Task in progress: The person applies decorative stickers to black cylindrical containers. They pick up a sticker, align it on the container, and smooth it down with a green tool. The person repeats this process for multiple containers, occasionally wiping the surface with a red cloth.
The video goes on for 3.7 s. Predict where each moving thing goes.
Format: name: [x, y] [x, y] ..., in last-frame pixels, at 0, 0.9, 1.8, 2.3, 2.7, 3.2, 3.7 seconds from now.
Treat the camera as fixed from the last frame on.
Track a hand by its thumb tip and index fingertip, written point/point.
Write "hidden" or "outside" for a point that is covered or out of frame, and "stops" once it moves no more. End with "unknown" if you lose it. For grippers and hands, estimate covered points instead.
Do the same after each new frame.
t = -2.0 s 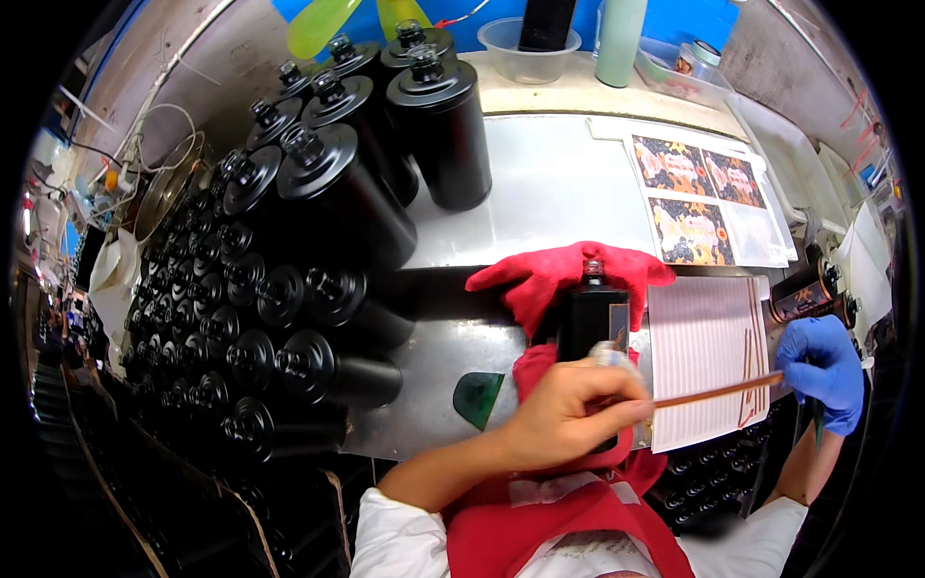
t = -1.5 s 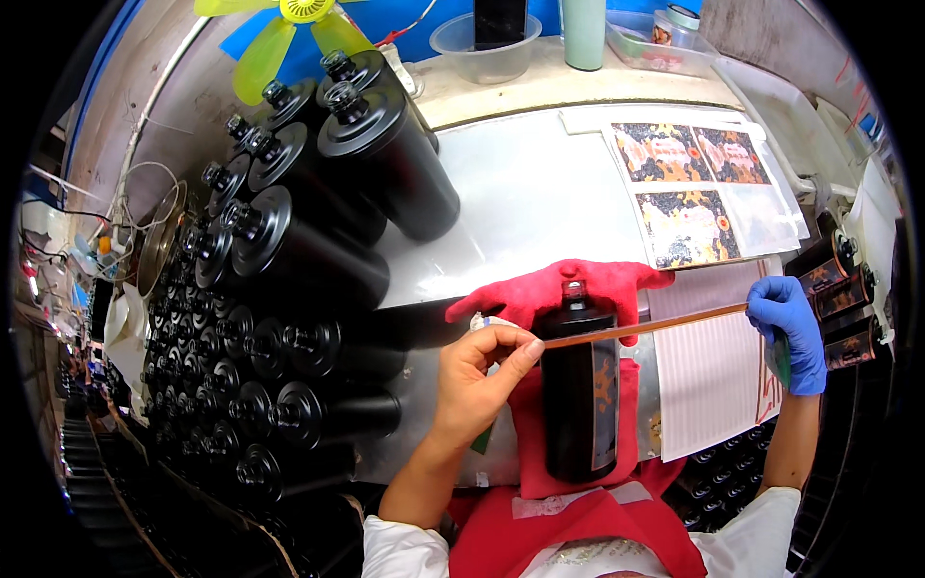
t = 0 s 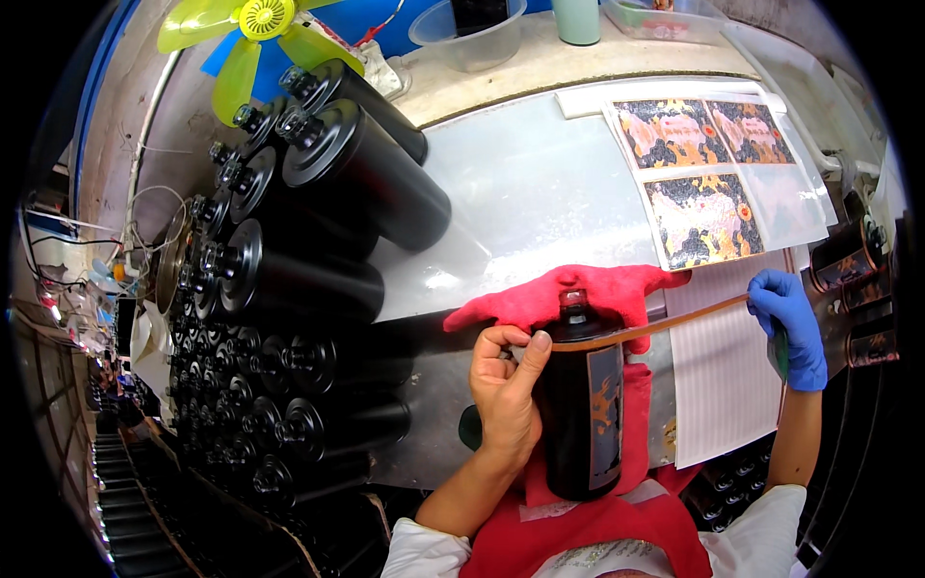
black bottle with decorative label: [584, 402] [570, 401] [580, 404] [580, 404] [569, 390] stops
thin gold sticker strip: [650, 327] [622, 332] [648, 340] [639, 332] [615, 333] [601, 340] [579, 343]
green squeegee card: [778, 353] [733, 379] [777, 394] [767, 383] [727, 377] [712, 397] [679, 401]
left hand: [540, 339]/[521, 338] [574, 489]/[521, 408] [541, 334]/[477, 290] [571, 371]/[502, 310] [604, 473]/[613, 452] [602, 469]/[614, 440] [621, 499]/[610, 434]
right hand: [755, 292]/[754, 299] [705, 314]/[708, 320] [757, 318]/[751, 321] [741, 312]/[738, 316] [695, 314]/[693, 320] [669, 328]/[670, 333] [628, 334]/[629, 341]

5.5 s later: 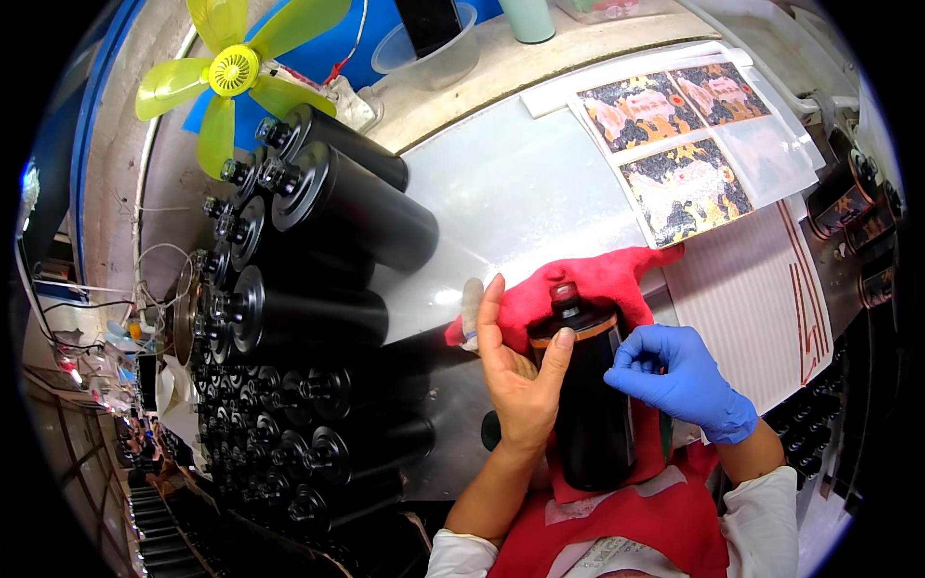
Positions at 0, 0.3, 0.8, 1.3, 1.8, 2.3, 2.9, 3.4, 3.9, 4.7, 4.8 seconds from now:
green squeegee card: hidden [682, 394] [710, 329] [664, 337] [634, 346] [631, 340] [640, 335] [644, 341] [660, 348] [668, 357] [669, 358]
left hand: [568, 333]/[500, 280] [564, 331]/[498, 276] [613, 357]/[492, 288] [633, 480]/[573, 411] [607, 473]/[542, 402] [610, 485]/[545, 409] [599, 467]/[580, 432] [605, 490]/[545, 420] [557, 421]/[504, 363] [562, 328]/[514, 270] [555, 324]/[516, 268]

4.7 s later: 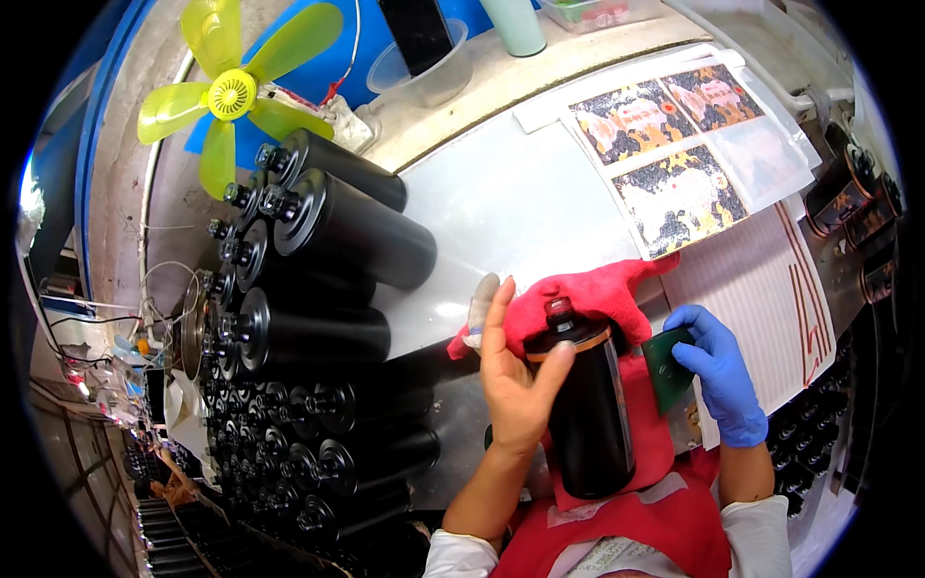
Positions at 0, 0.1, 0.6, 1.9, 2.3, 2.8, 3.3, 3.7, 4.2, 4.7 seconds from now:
thin gold sticker strip: [581, 345] [581, 345] [581, 345] [581, 345] [574, 342] [569, 333] [567, 325] [562, 332] [560, 333] [568, 327]
thin gold sticker strip: hidden hidden hidden hidden hidden hidden hidden [789, 305] [802, 356] [724, 422]
green squeegee card: [666, 366] [667, 366] [664, 369] [676, 369] [676, 366] [661, 360] [767, 420] [776, 402] [787, 440] [775, 489]
left hand: [557, 342]/[510, 285] [550, 338]/[513, 283] [556, 339]/[507, 281] [614, 342]/[499, 276] [621, 419]/[542, 357] [650, 469]/[651, 433] [579, 469]/[551, 441] [599, 476]/[543, 436] [605, 474]/[556, 437] [616, 491]/[561, 449]
right hand: [679, 352]/[669, 328] [679, 353]/[668, 329] [675, 354]/[667, 330] [682, 359]/[679, 322] [678, 349]/[681, 302] [652, 345]/[656, 303] [802, 384]/[791, 375] [798, 354]/[792, 359] [812, 390]/[806, 394] [763, 432]/[765, 436]

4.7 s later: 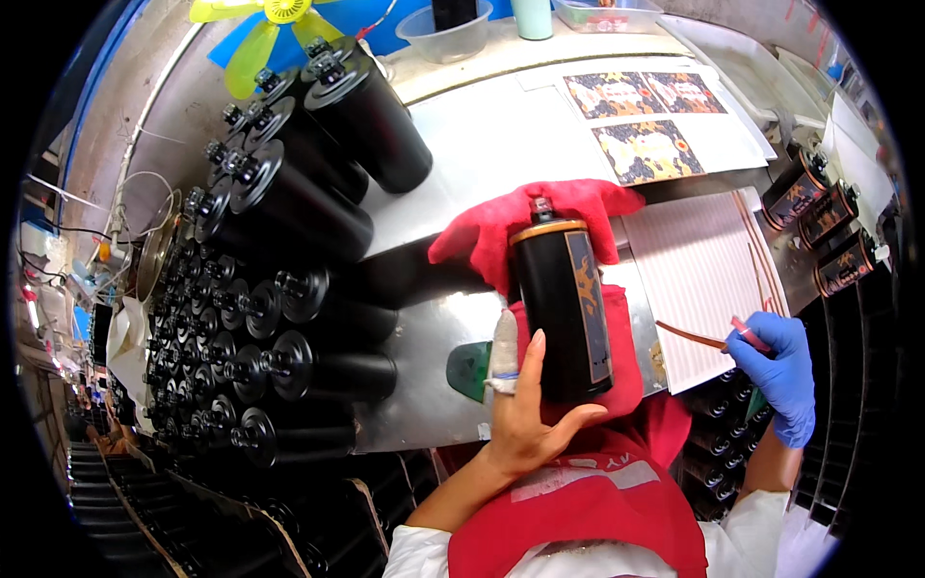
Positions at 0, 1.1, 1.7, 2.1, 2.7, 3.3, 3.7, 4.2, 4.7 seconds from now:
thin gold sticker strip: [694, 337] [619, 390] [614, 393] [618, 389] [610, 391] [620, 381] [603, 394] [606, 391] [583, 404]
green squeegee card: [756, 403] [709, 407] [703, 398] [701, 396] [698, 392] [698, 387] [682, 401] [701, 396] [665, 414]
left hand: [592, 404]/[539, 337] [549, 406]/[543, 407] [534, 397]/[520, 379] [565, 404]/[531, 372] [559, 407]/[526, 364] [601, 398]/[588, 319] [571, 407]/[507, 330] [573, 412]/[537, 327] [557, 401]/[508, 318]
right hand: [733, 344]/[736, 350] [682, 369]/[684, 373] [676, 359]/[679, 366] [673, 358]/[676, 365] [670, 358]/[674, 362] [670, 354]/[669, 354] [654, 365]/[653, 367] [683, 344]/[680, 337] [627, 386]/[624, 373]

